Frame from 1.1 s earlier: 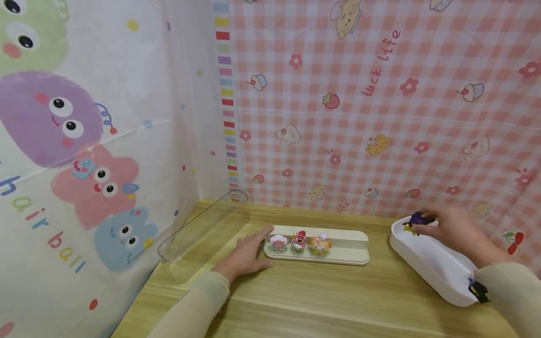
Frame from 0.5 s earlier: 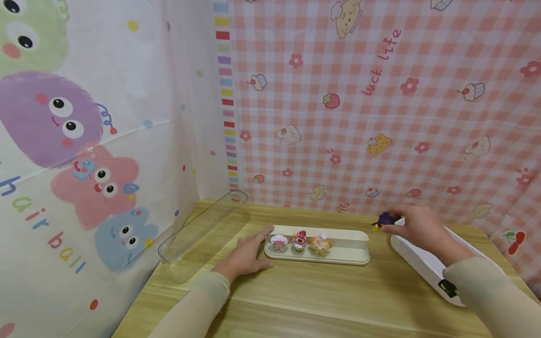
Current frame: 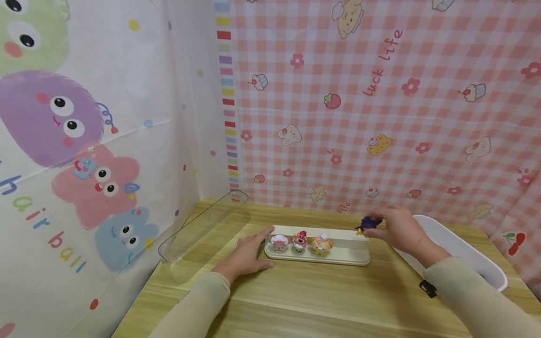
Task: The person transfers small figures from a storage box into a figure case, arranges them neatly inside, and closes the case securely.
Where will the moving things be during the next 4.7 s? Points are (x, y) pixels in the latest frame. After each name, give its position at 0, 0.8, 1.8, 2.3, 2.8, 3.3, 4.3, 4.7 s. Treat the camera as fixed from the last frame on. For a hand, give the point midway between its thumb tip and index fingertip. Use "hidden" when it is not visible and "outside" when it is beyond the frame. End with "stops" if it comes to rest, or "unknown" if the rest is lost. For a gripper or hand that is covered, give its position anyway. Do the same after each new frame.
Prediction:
dark purple and yellow figure: (368, 224) (351, 235) (343, 243) stops
right hand: (358, 223) (342, 234) (336, 241) (335, 242) (335, 242) (334, 240) (368, 231) (403, 221)

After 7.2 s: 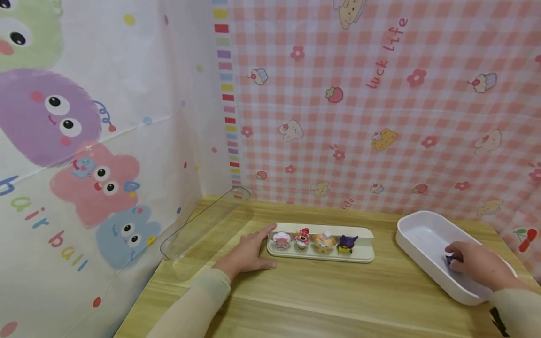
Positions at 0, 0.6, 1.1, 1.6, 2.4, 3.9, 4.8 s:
blue-gray figure: (453, 258) (452, 258) (453, 267) (452, 267) (452, 254) (384, 244) (363, 249)
right hand: (439, 256) (438, 251) (440, 264) (435, 266) (435, 252) (370, 243) (353, 249)

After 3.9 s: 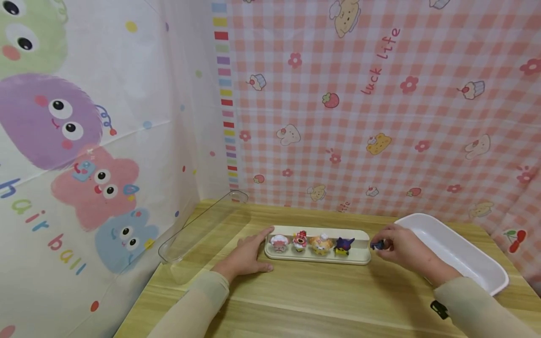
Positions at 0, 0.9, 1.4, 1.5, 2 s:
blue-gray figure: (380, 245) (360, 250) (359, 251) (359, 251) hidden
right hand: (367, 245) (350, 251) stops

